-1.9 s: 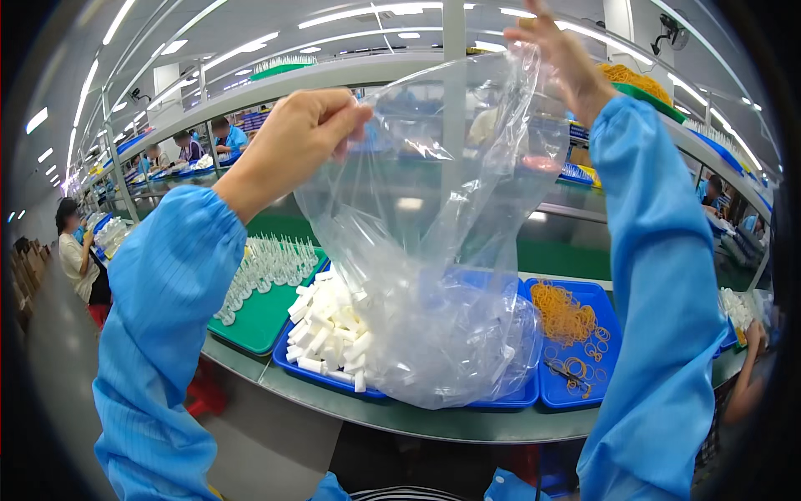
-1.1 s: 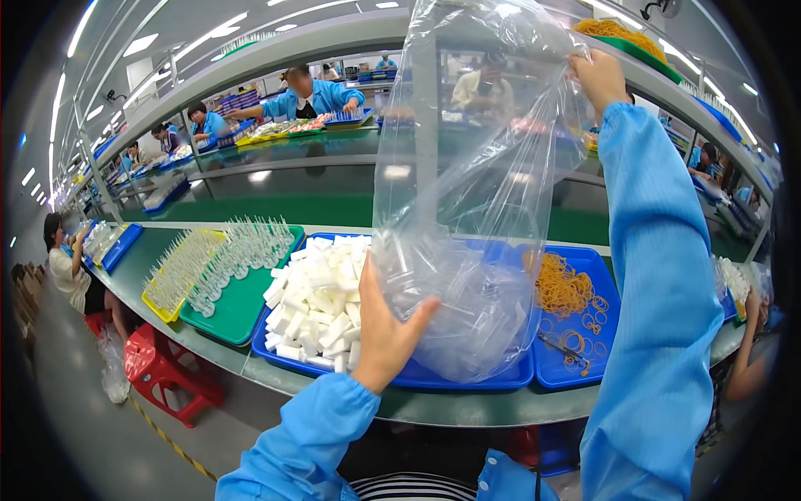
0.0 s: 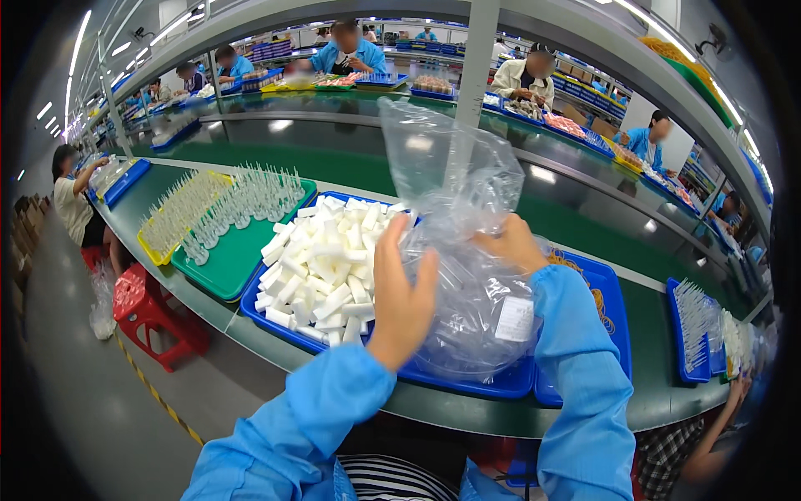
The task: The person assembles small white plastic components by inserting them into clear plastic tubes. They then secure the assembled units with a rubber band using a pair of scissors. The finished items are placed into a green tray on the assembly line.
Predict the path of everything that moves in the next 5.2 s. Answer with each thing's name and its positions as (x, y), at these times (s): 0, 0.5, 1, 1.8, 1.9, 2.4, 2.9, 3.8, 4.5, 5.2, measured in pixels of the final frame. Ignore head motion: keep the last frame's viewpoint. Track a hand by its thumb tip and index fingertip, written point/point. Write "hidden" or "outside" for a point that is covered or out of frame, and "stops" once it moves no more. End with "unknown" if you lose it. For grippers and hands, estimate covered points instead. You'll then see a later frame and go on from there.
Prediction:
large clear plastic bag: (463, 244) (473, 231) (482, 238) (457, 236) (484, 226) (449, 249) (503, 222) (499, 244) (456, 259) (463, 235)
left hand: (430, 255)/(407, 220) (482, 407)/(512, 389) (501, 427)/(529, 399) (480, 420)/(512, 400) (480, 420)/(511, 403) (489, 428)/(516, 409) (480, 420)/(510, 403) (479, 422)/(507, 406) (481, 422)/(515, 401) (482, 429)/(514, 414)
right hand: (466, 240)/(474, 232) (497, 244)/(503, 220) (517, 257)/(519, 234) (494, 233)/(502, 215) (509, 222)/(516, 212) (460, 330)/(461, 291) (549, 223)/(539, 221) (527, 273)/(528, 263) (458, 252)/(462, 230) (468, 212)/(477, 196)

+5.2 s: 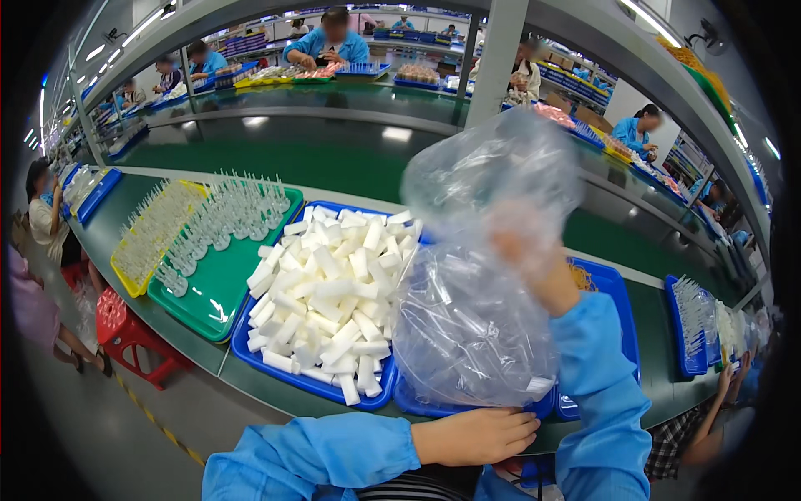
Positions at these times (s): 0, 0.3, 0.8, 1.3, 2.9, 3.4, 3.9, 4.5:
large clear plastic bag: (486, 257) (451, 288) (527, 234) (528, 205) (579, 213) (565, 247) (589, 252) (616, 249)
left hand: (506, 449)/(536, 432) (512, 438)/(539, 420) (512, 442)/(547, 422) (524, 446)/(564, 410) (517, 452)/(553, 433) (568, 433)/(578, 414) (555, 453)/(563, 441) (536, 472)/(553, 454)
right hand: (493, 233)/(498, 211) (448, 287)/(451, 257) (543, 175)/(519, 187) (556, 119)/(526, 130) (691, 102)/(643, 84) (712, 170)/(682, 155) (690, 172)/(683, 170) (710, 181)/(695, 163)

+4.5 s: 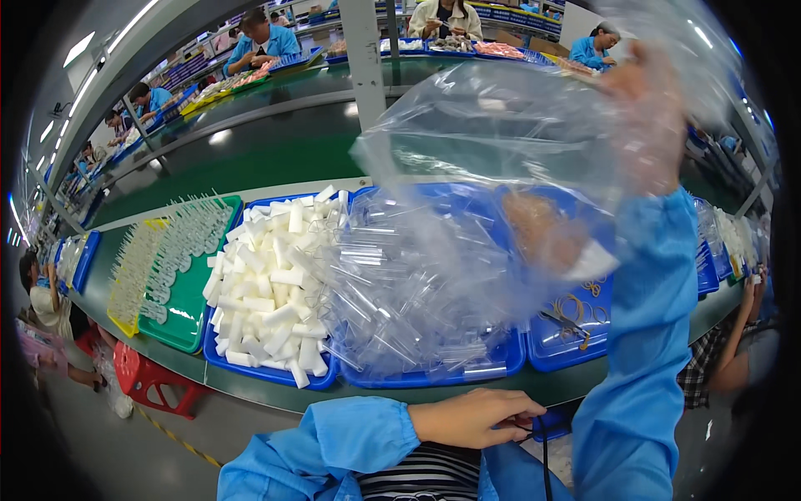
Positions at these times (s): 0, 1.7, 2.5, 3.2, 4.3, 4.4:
large clear plastic bag: (551, 163) (636, 496) (510, 490) (511, 492) (520, 488) (520, 488)
left hand: (522, 434)/(542, 411) (608, 454)/(626, 450) outside/(507, 492) (496, 495)/(511, 482) (507, 477)/(491, 468) (510, 477)/(491, 471)
right hand: (650, 52)/(625, 37) (630, 497)/(631, 488) outside (505, 500)/(518, 495) outside outside

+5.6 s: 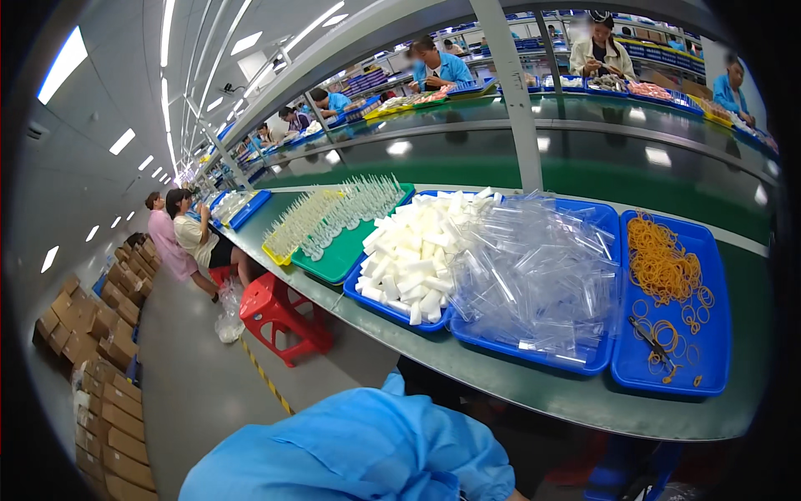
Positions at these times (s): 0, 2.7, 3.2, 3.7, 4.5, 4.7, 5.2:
three-pronged plastic base: hidden (357, 248) (344, 239) (335, 121) (376, 294) (353, 325) (399, 352)
left hand: outside (357, 254)/(355, 244) (347, 248)/(344, 238) (329, 128)/(325, 125) (384, 316)/(372, 303) (360, 337)/(342, 327) (407, 367)/(391, 355)

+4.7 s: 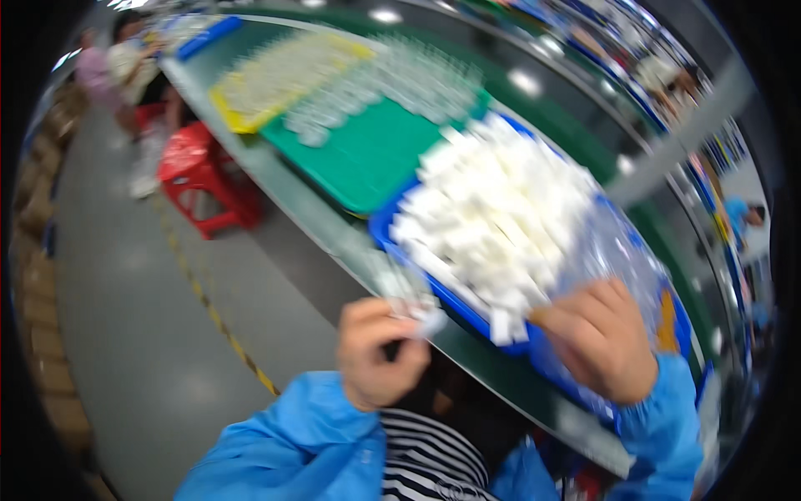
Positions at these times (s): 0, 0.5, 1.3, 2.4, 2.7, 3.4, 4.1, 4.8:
three-pronged plastic base: (419, 313) (459, 355) (472, 368) (441, 416) (454, 397) (445, 328) (455, 387) (441, 384)
white foam sleeve: hidden hidden (560, 332) (500, 372) (472, 389) (469, 312) (482, 373) (465, 367)
white foam sleeve: hidden hidden hidden hidden hidden hidden (515, 311) (471, 341)
left hand: (420, 327)/(410, 320) (458, 371)/(456, 363) (459, 384)/(470, 388) (430, 432)/(426, 417) (440, 408)/(445, 401) (443, 340)/(431, 324) (439, 395)/(449, 385) (428, 390)/(438, 381)
right hand: (558, 342)/(539, 313) (529, 354)/(517, 339) (553, 355)/(548, 310) (503, 372)/(498, 340) (468, 392)/(471, 373) (518, 313)/(523, 281) (531, 310)/(515, 275) (510, 320)/(495, 295)

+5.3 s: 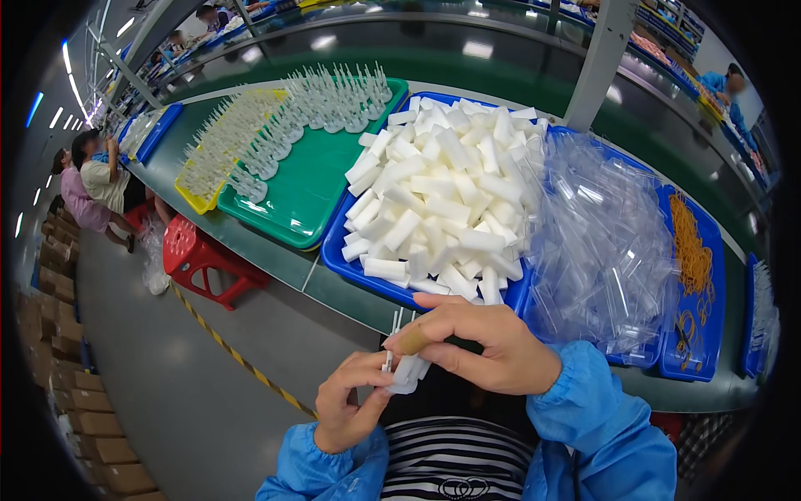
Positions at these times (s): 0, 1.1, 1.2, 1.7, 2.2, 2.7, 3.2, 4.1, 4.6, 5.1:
three-pronged plastic base: (400, 378) (390, 370) (386, 370) (382, 368) (376, 373) (389, 379) (369, 372) (377, 368) stops
white foam sleeve: (421, 366) (409, 351) (407, 351) (403, 347) (400, 352) (406, 367) (391, 352) (399, 351) stops
white foam sleeve: hidden (396, 341) (395, 338) (389, 334) (386, 337) (397, 364) (371, 342) (379, 339) stops
white foam sleeve: (407, 364) (385, 338) (382, 334) (376, 331) (371, 335) (387, 366) (358, 339) (370, 337) stops
left hand: (393, 386)/(386, 374) (384, 379)/(369, 360) (381, 379)/(366, 360) (376, 376)/(360, 358) (372, 382)/(356, 364) (384, 384)/(362, 363) (357, 378)/(344, 354) (368, 374)/(360, 349) stops
right hand: (427, 357)/(402, 344) (424, 350)/(417, 333) (423, 352)/(417, 335) (422, 348)/(415, 328) (424, 339)/(419, 308) (418, 357)/(407, 337) (416, 344)/(420, 320) (422, 347)/(422, 325) (419, 341)/(411, 325) (420, 346)/(409, 329)

